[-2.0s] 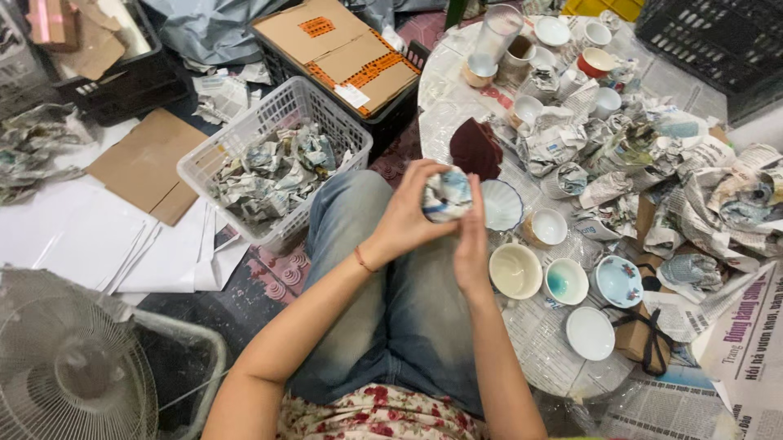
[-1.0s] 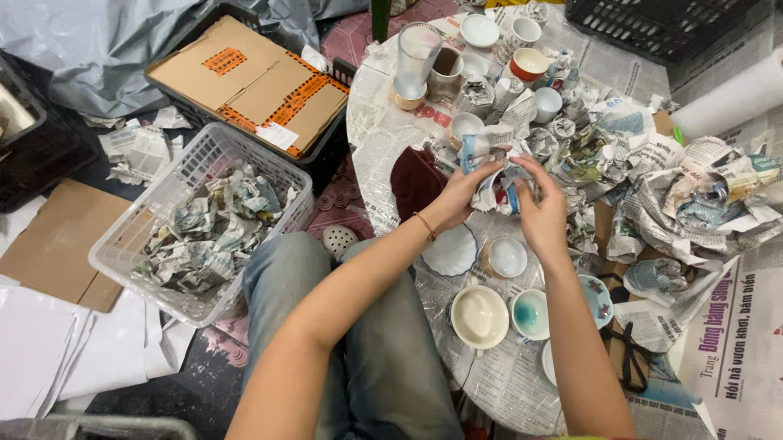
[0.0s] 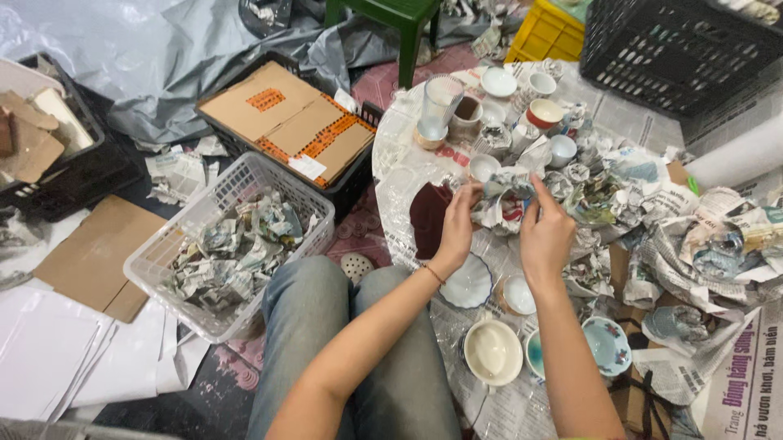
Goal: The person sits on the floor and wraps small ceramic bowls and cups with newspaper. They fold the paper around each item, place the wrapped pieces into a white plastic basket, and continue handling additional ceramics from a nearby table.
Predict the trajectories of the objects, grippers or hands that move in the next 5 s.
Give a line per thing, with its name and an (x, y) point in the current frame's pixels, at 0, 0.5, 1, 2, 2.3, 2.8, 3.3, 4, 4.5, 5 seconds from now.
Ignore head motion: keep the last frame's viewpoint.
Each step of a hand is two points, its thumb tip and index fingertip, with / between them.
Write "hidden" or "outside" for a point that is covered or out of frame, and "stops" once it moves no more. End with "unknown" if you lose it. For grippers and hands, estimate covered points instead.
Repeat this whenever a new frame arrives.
newspaper-wrapped ceramic with blue and red print: (504, 202) (501, 207) (530, 200) (538, 244) stops
newspaper sheet with olive photo and red headline: hidden hidden hidden hidden hidden hidden (218, 201) (220, 198) (165, 201) (197, 204)
left hand: (470, 189)/(486, 185) (479, 213)/(469, 207) (494, 207)/(476, 174) (502, 227)/(507, 201) (507, 242)/(516, 218) (445, 193)/(448, 184) (199, 218)/(200, 209) (220, 188)/(218, 197) (155, 207)/(149, 214) (166, 219)/(134, 201)
right hand: (535, 201)/(536, 176) (496, 213)/(506, 191) (556, 183)/(551, 171) (554, 214)/(542, 209) (557, 223)/(546, 214) (447, 207)/(441, 180) (256, 192)/(254, 188) (245, 187)/(242, 182) (179, 214)/(168, 184) (240, 213)/(237, 200)

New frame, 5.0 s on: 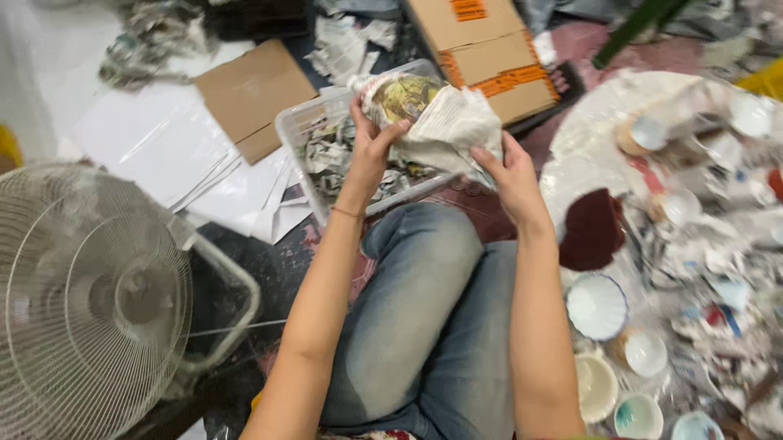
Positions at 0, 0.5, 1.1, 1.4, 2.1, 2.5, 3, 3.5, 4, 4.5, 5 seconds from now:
newspaper sheet with olive photo and red headline: (431, 120) (648, 341) outside outside outside outside outside outside outside outside (560, 431)
small white saucer: outside outside outside outside outside outside (558, 355) (505, 334) (510, 343) stops
left hand: (404, 124)/(374, 87) (562, 339)/(578, 234) outside outside outside outside outside (496, 438)/outside outside/(563, 413) outside/(534, 439) outside/(538, 439)
right hand: (474, 153)/(472, 134) outside outside outside outside outside outside outside/(520, 422) outside outside (604, 401)/(599, 390)

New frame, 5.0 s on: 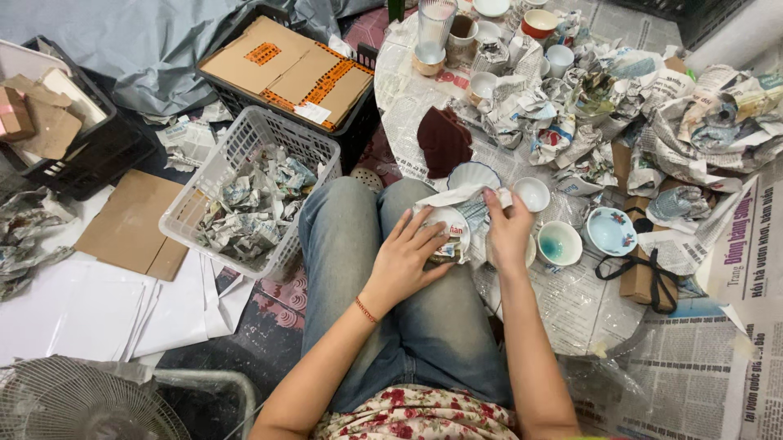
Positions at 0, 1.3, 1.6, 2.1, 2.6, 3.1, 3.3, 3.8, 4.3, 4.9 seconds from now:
newspaper sheet with olive photo and red headline: (458, 222) (438, 232) (440, 228) (438, 230) (525, 95) (526, 96) (526, 101) (525, 92) stops
left hand: (449, 264)/(445, 236) (433, 256)/(431, 221) (431, 252)/(436, 221) (429, 267)/(451, 227) (493, 97)/(519, 48) (515, 94)/(528, 75) (510, 103)/(524, 80) (360, 87)/(377, 77) (275, 158)/(278, 158) (284, 138)/(282, 134)
right hand: (484, 195)/(482, 194) (446, 269)/(458, 233) (466, 247)/(471, 238) (444, 269)/(451, 238) (519, 102)/(523, 97) (516, 97)/(525, 85) (513, 103)/(519, 97) (379, 97)/(376, 97) (313, 117)/(301, 121) (320, 125)/(311, 128)

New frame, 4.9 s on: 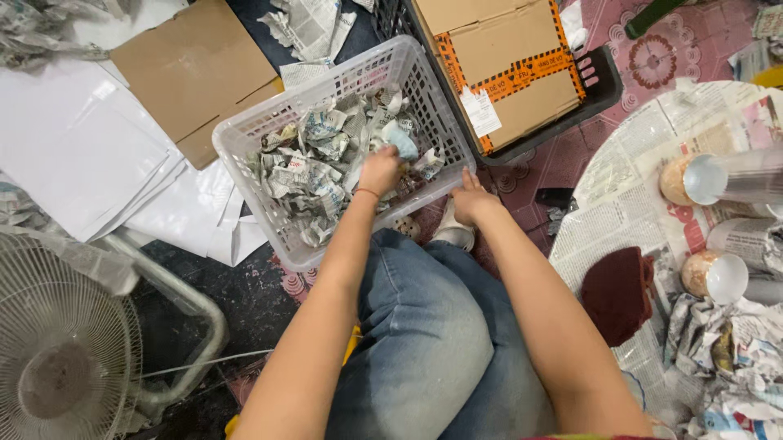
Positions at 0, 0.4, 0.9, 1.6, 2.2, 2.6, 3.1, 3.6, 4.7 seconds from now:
crumpled newspaper sheet with pale blue patch: (398, 138) (410, 173) (615, 301) outside outside outside outside outside outside
left hand: (403, 163)/(404, 154) (388, 139)/(369, 120) (607, 334)/(583, 246) outside outside outside outside outside outside
right hand: (462, 206)/(446, 186) (405, 209)/(426, 153) (645, 327)/(622, 293) outside outside outside outside outside outside

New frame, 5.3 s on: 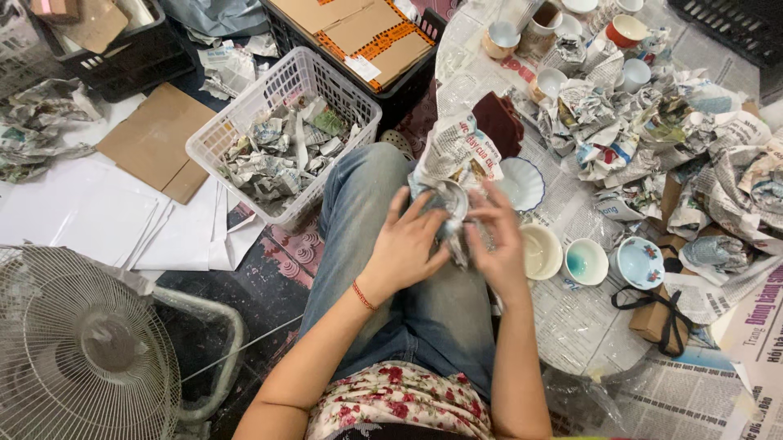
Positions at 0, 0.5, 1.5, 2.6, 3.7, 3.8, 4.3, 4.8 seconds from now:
crumpled newspaper sheet with pale blue patch: (455, 183) (466, 194) (449, 176) (416, 149) (337, 55) (344, 58) (346, 61) (345, 33)
newspaper strip with green picture: hidden hidden hidden hidden (322, 118) (321, 113) (314, 119) (316, 72)
left hand: (442, 241)/(441, 215) (454, 243)/(450, 200) (450, 221)/(444, 212) (397, 148)/(401, 130) (320, 134)/(318, 128) (320, 115)/(318, 106) (324, 122)/(322, 114) (307, 67)/(306, 64)
right hand: (465, 227)/(470, 212) (496, 227)/(501, 213) (468, 207)/(471, 191) (424, 157)/(431, 144) (346, 34)/(339, 48) (353, 37)/(344, 51) (356, 38)/(347, 54) (362, 6)/(345, 18)

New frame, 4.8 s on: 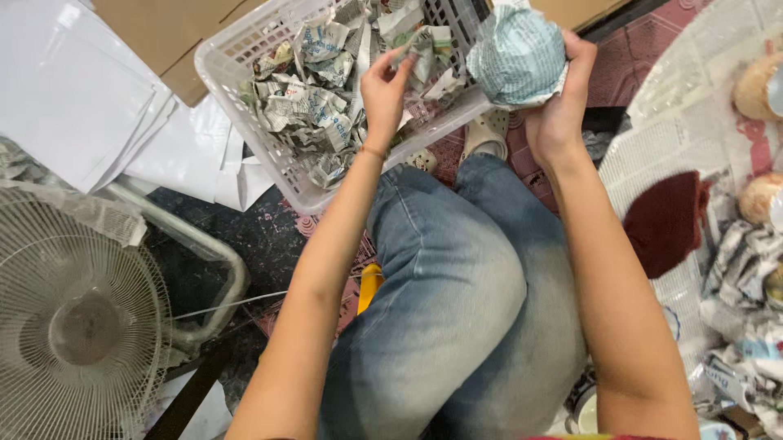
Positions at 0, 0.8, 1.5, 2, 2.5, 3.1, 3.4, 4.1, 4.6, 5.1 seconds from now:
crumpled newspaper sheet with pale blue patch: (517, 56) outside outside outside outside outside outside outside outside outside
newspaper strip with green picture: (425, 51) (452, 426) outside outside outside outside outside outside outside outside
left hand: (415, 49)/(414, 35) (441, 426)/(435, 416) outside outside outside outside outside outside outside outside
right hand: (587, 31)/(533, 13) outside outside outside outside outside outside outside outside outside

